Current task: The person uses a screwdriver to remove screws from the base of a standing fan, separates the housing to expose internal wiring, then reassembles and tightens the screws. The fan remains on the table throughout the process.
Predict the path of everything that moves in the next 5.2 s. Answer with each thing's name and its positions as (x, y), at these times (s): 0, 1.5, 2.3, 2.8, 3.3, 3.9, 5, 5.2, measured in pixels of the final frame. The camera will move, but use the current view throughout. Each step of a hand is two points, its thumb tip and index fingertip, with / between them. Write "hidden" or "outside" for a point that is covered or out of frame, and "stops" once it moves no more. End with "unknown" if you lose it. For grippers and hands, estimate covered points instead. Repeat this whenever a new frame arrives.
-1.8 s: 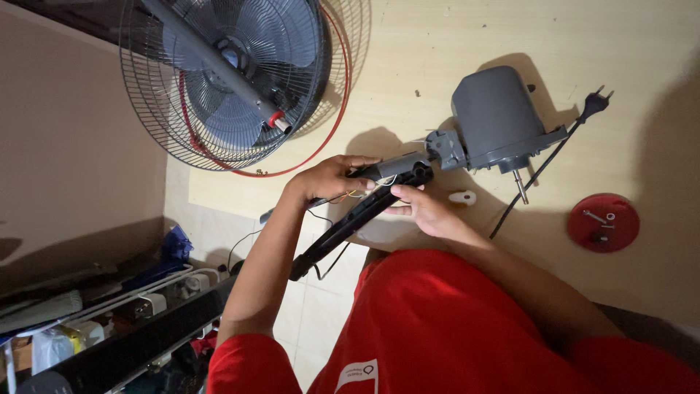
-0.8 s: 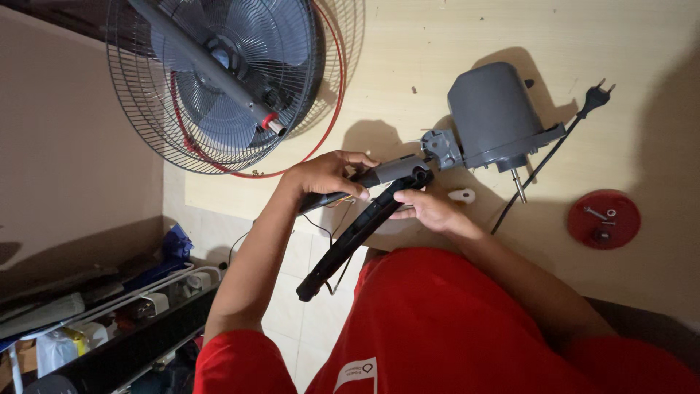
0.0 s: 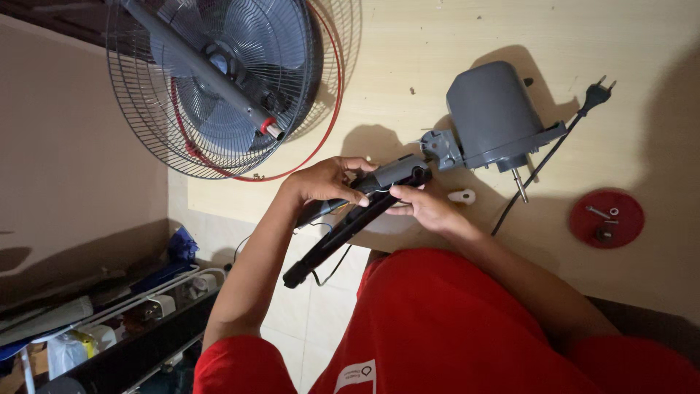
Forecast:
gray fan housing half with red switch panel: (345, 195) (344, 200) (345, 200) (340, 200) (344, 195) (340, 193) (339, 174) (339, 171)
black fan housing cover: (354, 223) (352, 215) (353, 211) (346, 208) (348, 202) (344, 202) (350, 216) (350, 216)
left hand: (365, 206)/(377, 175) (369, 202)/(380, 169) (369, 201)/(381, 168) (358, 203)/(377, 168) (360, 212)/(376, 172) (363, 211)/(374, 171) (362, 189)/(375, 161) (359, 184)/(375, 156)
right hand: (396, 188)/(388, 179) (400, 180)/(387, 175) (397, 173)/(386, 170) (385, 185)/(390, 170) (377, 183)/(381, 171) (381, 177)/(373, 172) (387, 182)/(375, 179) (386, 184)/(386, 176)

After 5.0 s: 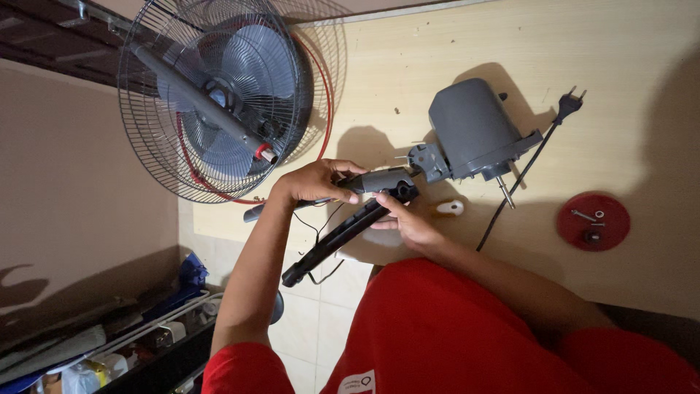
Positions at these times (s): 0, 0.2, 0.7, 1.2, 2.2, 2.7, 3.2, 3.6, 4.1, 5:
gray fan housing half with red switch panel: (334, 190) (334, 188) (334, 187) (334, 188) (336, 196) (335, 198) (336, 198) (336, 202) (338, 206) (341, 210)
right hand: (381, 196)/(372, 194) (381, 197)/(381, 190) (382, 199)/(382, 196) (378, 200)/(380, 193) (377, 211)/(384, 194) (379, 208)/(391, 183) (380, 205)/(392, 179) (380, 202)/(394, 178) (384, 195)/(397, 174) (390, 188)/(391, 183)

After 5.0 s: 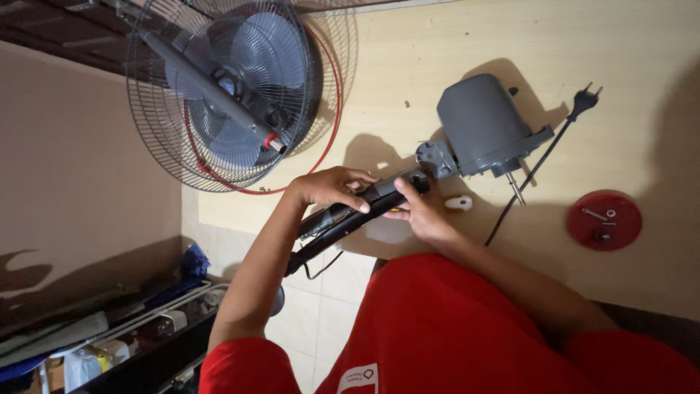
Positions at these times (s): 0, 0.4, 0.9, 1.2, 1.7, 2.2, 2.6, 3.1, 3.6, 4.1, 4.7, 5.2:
gray fan housing half with red switch panel: (350, 205) (353, 204) (361, 204) (358, 205) (360, 210) (356, 211) (359, 211) (353, 221) (338, 245) (345, 261) (354, 263) (363, 256)
black fan housing cover: (354, 221) (356, 217) (365, 216) (364, 217) (366, 222) hidden hidden hidden (329, 235) (339, 242) (348, 240) (359, 234)
left hand: (366, 212)/(377, 186) (368, 210)/(375, 180) (292, 226)/(296, 216) (295, 247)/(301, 233) (302, 260)/(300, 243) (308, 266)/(295, 242) (311, 261)/(298, 238) (310, 273)/(292, 250) (293, 306)/(277, 286) (294, 317)/(288, 295) (336, 248)/(335, 225) (350, 228)/(356, 223)
right hand: (400, 184)/(400, 179) (403, 182)/(394, 180) (418, 177)/(406, 179) (421, 175)/(408, 177) (423, 174)/(415, 166) (415, 179)/(409, 167) (420, 177)/(419, 167) (406, 182)/(405, 175) (370, 201)/(372, 198) (381, 208)/(377, 204) (383, 206)/(383, 203) (387, 205)/(382, 201)

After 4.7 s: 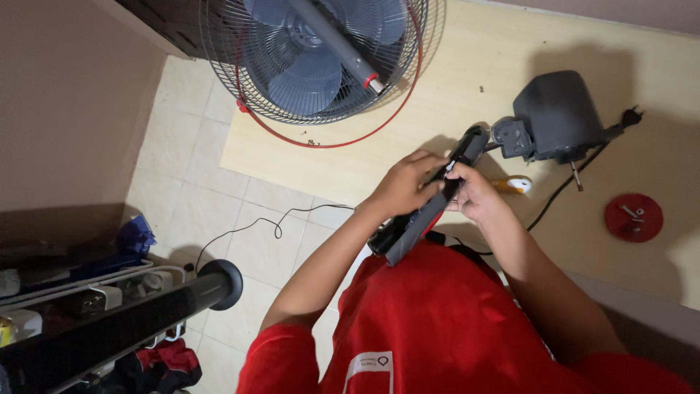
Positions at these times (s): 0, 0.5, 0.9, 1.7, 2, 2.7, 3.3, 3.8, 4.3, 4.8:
gray fan housing half with red switch panel: (427, 217) (431, 213) (434, 211) (430, 208) (438, 202) (437, 196) (418, 189) (417, 185) (420, 179) (432, 172)
black fan housing cover: (424, 194) (432, 191) (433, 192) (439, 186) (442, 182) (432, 185) (414, 181) (412, 176) (416, 169) (423, 168)
left hand: (439, 185)/(448, 161) (443, 175)/(451, 170) (443, 180)/(457, 163) (452, 208)/(439, 169) (449, 205)/(439, 163) (429, 233)/(414, 204) (376, 235)/(350, 213) (371, 232)/(352, 212) (367, 223)/(350, 204) (358, 204)/(357, 206)
right hand: (451, 173)/(446, 172) (456, 171)/(447, 170) (455, 171)/(448, 171) (451, 173)/(446, 171) (462, 164)/(447, 166) (458, 158)/(451, 161) (454, 151)/(442, 152) (456, 147)/(443, 148) (455, 144)/(442, 146) (468, 147)/(462, 147)

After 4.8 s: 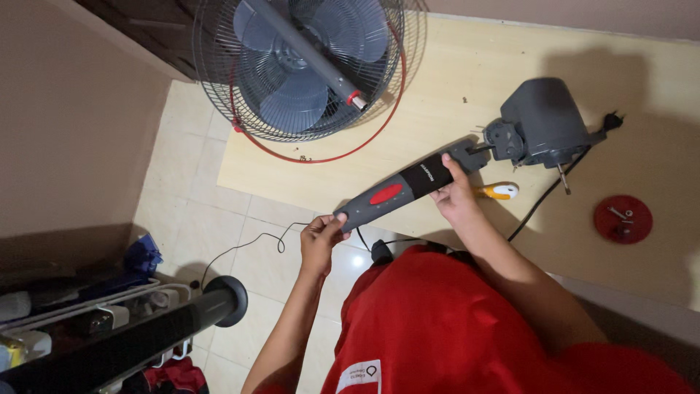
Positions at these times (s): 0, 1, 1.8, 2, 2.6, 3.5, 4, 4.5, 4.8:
gray fan housing half with red switch panel: (411, 184) (412, 171) (406, 172) (406, 173) (406, 169) (420, 169) (419, 168) (412, 171) (410, 169)
black fan housing cover: (402, 180) (415, 177) (406, 177) (406, 178) (407, 179) (422, 181) (421, 179) (412, 182) (411, 179)
small screw: hidden hidden hidden hidden hidden hidden hidden (392, 177) (462, 156)
left hand: (339, 217)/(339, 219) (415, 195)/(402, 170) (421, 198)/(398, 165) stops
right hand: (446, 159)/(441, 159) (442, 155)/(439, 157) (441, 155)/(443, 156) (440, 155)/(444, 155) (450, 192)/(459, 183) (303, 166)/(304, 166) (305, 166)/(311, 166) (399, 180)/(399, 172) (466, 155)/(469, 149)

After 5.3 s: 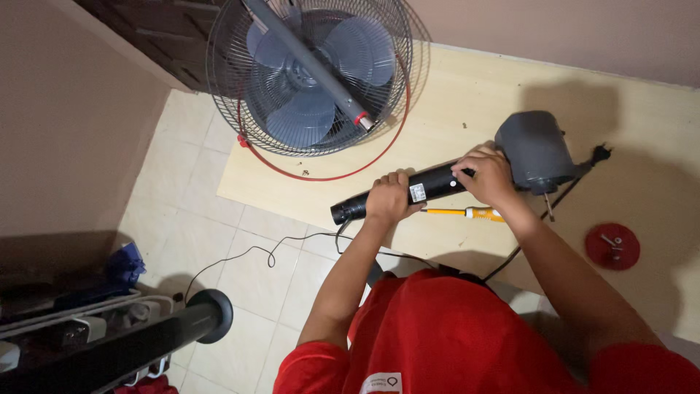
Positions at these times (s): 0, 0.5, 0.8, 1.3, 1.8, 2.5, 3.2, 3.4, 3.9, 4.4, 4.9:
yellow and white screwdriver: (475, 213) (475, 213) (475, 213) (475, 213) (490, 226) (505, 181) (494, 179) (482, 172) (469, 170) (470, 169) hidden
right hand: (456, 173)/(457, 171) (472, 180)/(473, 174) (472, 199)/(470, 179) (480, 211)/(482, 189) (510, 239)/(506, 222) (516, 193)/(514, 182) (504, 191)/(500, 179) (495, 185)/(488, 173) (473, 179)/(478, 163) (475, 178)/(489, 156) (469, 172)/(478, 158)

